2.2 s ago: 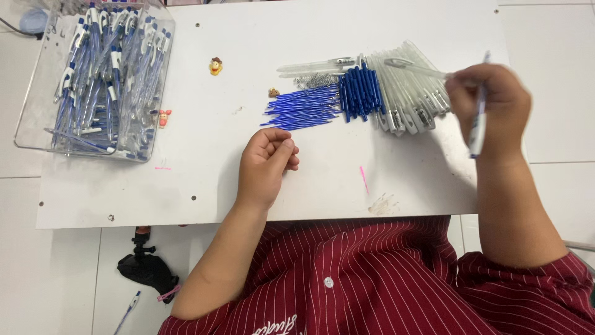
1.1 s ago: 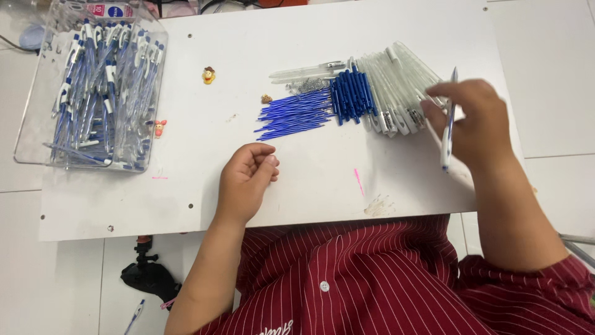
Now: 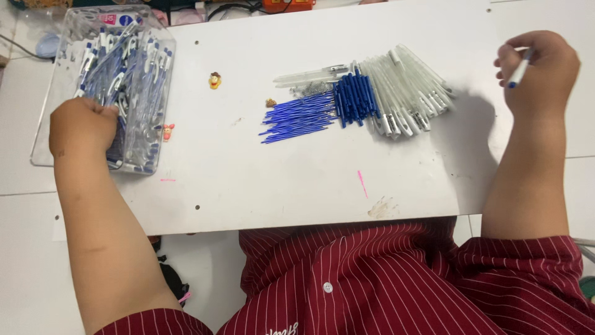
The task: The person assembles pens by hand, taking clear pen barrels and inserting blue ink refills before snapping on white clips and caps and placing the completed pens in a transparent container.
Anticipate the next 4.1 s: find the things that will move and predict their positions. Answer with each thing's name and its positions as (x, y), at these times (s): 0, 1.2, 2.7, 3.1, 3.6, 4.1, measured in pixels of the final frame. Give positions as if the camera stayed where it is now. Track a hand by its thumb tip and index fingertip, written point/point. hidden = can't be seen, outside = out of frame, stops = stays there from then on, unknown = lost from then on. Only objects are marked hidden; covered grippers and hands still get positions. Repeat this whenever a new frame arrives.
blue and white click pen: (522, 68) (397, 171) (397, 159) (393, 165) (454, 100) (373, 89)
clear pen barrel with white clip: hidden (324, 144) (314, 168) (320, 169) (332, 186) (315, 168)
dark blue pen plunger: hidden (334, 103) (333, 107) (334, 109) (390, 90) hidden
left hand: (112, 107)/(103, 113) (316, 152)/(333, 119) (321, 173)/(328, 118) (330, 179)/(327, 118) (340, 191)/(351, 138) (318, 165)/(320, 118)
right hand: (507, 49)/(503, 48) (345, 157)/(343, 143) (341, 148)/(341, 130) (339, 145)/(338, 134) (400, 64)/(390, 77) (367, 71)/(392, 89)

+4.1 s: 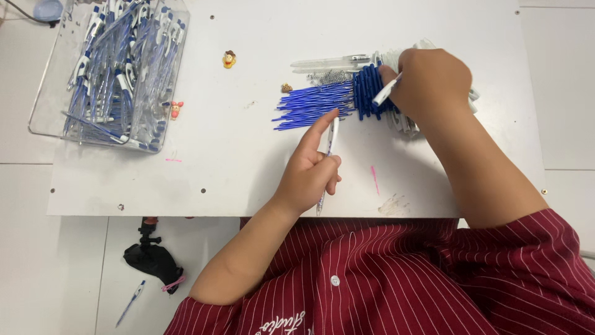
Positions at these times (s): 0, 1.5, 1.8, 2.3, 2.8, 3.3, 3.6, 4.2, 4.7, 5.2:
blue and white click pen: (390, 87) (582, 102) (429, 67) (392, 110) (359, 81) (357, 114) (358, 114) (364, 110) (351, 91) (474, 70)
clear pen barrel with white clip: (328, 163) (480, 54) (427, 44) hidden hidden hidden hidden hidden hidden hidden
blue ink refill: hidden (339, 133) (311, 129) (309, 124) (308, 112) hidden hidden hidden hidden hidden
left hand: (333, 160)/(337, 112) (321, 147)/(329, 150) (305, 134)/(312, 138) (307, 125)/(312, 128) (301, 108)/(304, 105) (268, 104)/(268, 97) (212, 91)/(210, 83) (302, 103)/(303, 107) (298, 108)/(297, 99) (130, 89)/(110, 78)
right hand: (387, 67)/(411, 88) (551, 12)/(532, 18) (426, 56)/(438, 49) (355, 104)/(350, 90) (348, 71)/(348, 71) (352, 103)/(357, 104) (363, 96)/(355, 107) (355, 89)/(353, 93) (348, 73)/(350, 78) (451, 55)/(452, 48)

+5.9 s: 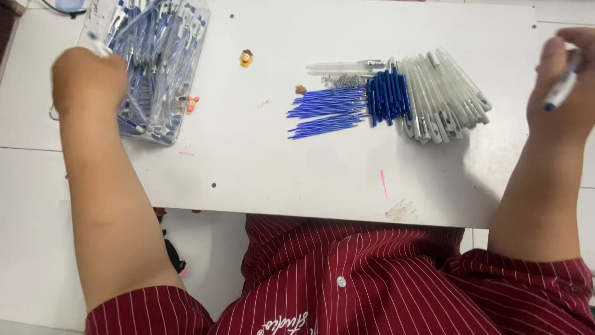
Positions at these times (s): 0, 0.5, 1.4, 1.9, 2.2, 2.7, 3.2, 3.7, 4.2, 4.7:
blue and white click pen: (564, 79) (468, 164) (409, 162) (456, 144) (452, 136) (422, 141) (425, 152) (402, 167) (449, 133) (405, 87)
clear pen barrel with white clip: (100, 51) (344, 121) (343, 136) (349, 143) (363, 159) (346, 172) (324, 162) (331, 164) (337, 171) (341, 166)
dark blue pen plunger: hidden (356, 83) (355, 96) (369, 106) (397, 123) (372, 132) (350, 107) (354, 109) (388, 114) hidden
left hand: (109, 61)/(105, 80) (343, 129)/(355, 112) (341, 142)/(359, 115) (346, 146)/(361, 121) (358, 164)/(379, 152) (361, 158)/(370, 143) (334, 136)/(356, 116) (337, 140)/(356, 116) (352, 154)/(369, 136) (338, 135)/(343, 124)
right hand: (558, 39)/(557, 33) (417, 124)/(414, 106) (361, 143)/(360, 132) (423, 104)/(399, 102) (417, 100)/(403, 110) (381, 109)/(375, 122) (378, 132)/(365, 129) (357, 141)/(353, 135) (400, 96)/(386, 102) (423, 85)/(418, 65)

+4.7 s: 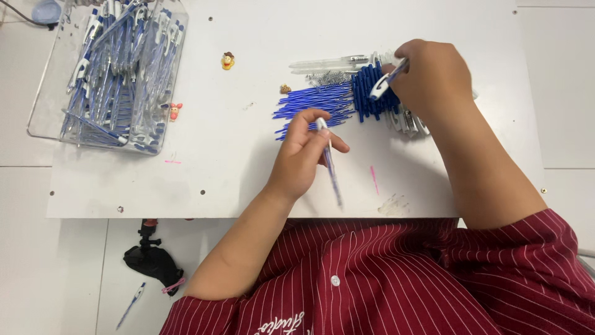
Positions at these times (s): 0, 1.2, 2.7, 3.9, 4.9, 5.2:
blue and white click pen: (390, 78) (505, 89) (428, 72) (532, 87) (441, 133) (451, 141)
clear pen barrel with white clip: (330, 163) (437, 56) (416, 55) hidden hidden hidden
blue ink refill: hidden (317, 116) (312, 142) (309, 132) (309, 132) hidden
clear pen barrel with white clip: hidden hidden hidden hidden (358, 150) (342, 139)
dark blue pen plunger: hidden hidden hidden hidden (386, 93) (358, 90)
left hand: (324, 132)/(329, 120) (303, 125)/(312, 123) (314, 143)/(313, 132) (125, 110)/(114, 109) (351, 159)/(366, 147) (332, 147)/(349, 124)
right hand: (409, 75)/(402, 54) (436, 63)/(433, 63) (406, 58)/(424, 49) (500, 67)/(506, 67) (376, 111)/(372, 112) (441, 102)/(372, 107)

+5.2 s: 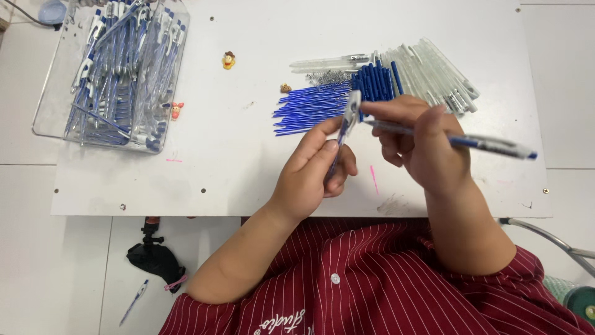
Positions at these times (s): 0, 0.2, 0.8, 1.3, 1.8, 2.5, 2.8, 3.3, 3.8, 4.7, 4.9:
blue and white click pen: (451, 140) (427, 160) (414, 168) (437, 146) (427, 142) (411, 168) (407, 169) (472, 73) (393, 82) (544, 82) (586, 54)
clear pen barrel with white clip: (341, 138) (339, 136) (339, 139) (351, 182) (337, 182) (331, 173) (329, 172) (316, 164) (299, 159) (455, 70) (474, 60)
dark blue pen plunger: (357, 88) (352, 88) (347, 92) (379, 131) (369, 136) (351, 114) (347, 115) (417, 82) hidden hidden hidden
blue ink refill: hidden hidden hidden hidden hidden hidden hidden hidden hidden (355, 145) (345, 137)
left hand: (331, 145)/(348, 122) (335, 146)/(345, 120) (332, 148)/(348, 130) (350, 186)/(370, 148) (343, 194)/(368, 139) (342, 179)/(349, 121) (340, 176)/(344, 118) (321, 134)/(342, 119) (295, 115)/(305, 110) (337, 153)/(347, 157) (329, 148)/(338, 149)
right hand: (440, 101)/(371, 105) (366, 145)/(364, 121) (358, 146)/(353, 133) (382, 117)/(369, 127) (379, 111)/(370, 120) (353, 157)/(353, 147) (359, 148)/(351, 139) (421, 53)/(413, 76) (383, 62)/(407, 71) (508, 20)/(472, 46) outside/(515, 20)

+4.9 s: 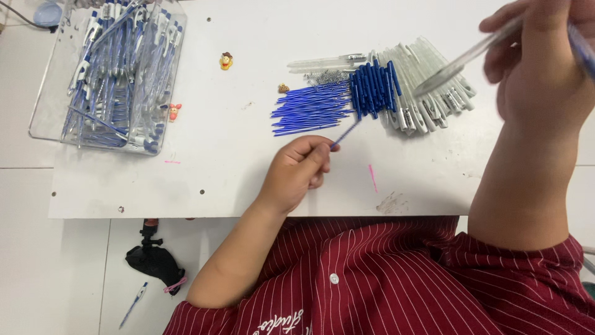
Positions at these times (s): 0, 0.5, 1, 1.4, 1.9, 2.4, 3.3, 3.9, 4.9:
blue and white click pen: (581, 51) (413, 65) (428, 107) (411, 131) (371, 104) (349, 97) (492, 111) (467, 139) (408, 176)
clear pen barrel with white clip: (470, 58) (410, 53) hidden hidden hidden hidden hidden hidden hidden
blue ink refill: (342, 137) (329, 131) (325, 131) (321, 135) (311, 129) (304, 132) (304, 132) hidden hidden
blue and white click pen: hidden hidden hidden hidden hidden hidden (82, 74) (351, 184) (332, 142)
left hand: (326, 148)/(336, 149) (316, 140)/(324, 142) (312, 139)/(320, 140) (305, 143)/(313, 141) (302, 118)/(303, 116) (245, 93)/(249, 92) (88, 73)/(65, 73) (298, 151)/(335, 139) (323, 144)/(347, 125)
right hand: outside/(510, 18) (438, 60)/(419, 63) (372, 91)/(369, 83) (353, 120)/(353, 117) (353, 95)/(348, 82) (340, 78)/(354, 79) (468, 51)/(460, 53) (395, 134)/(391, 133) (349, 160)/(349, 146)

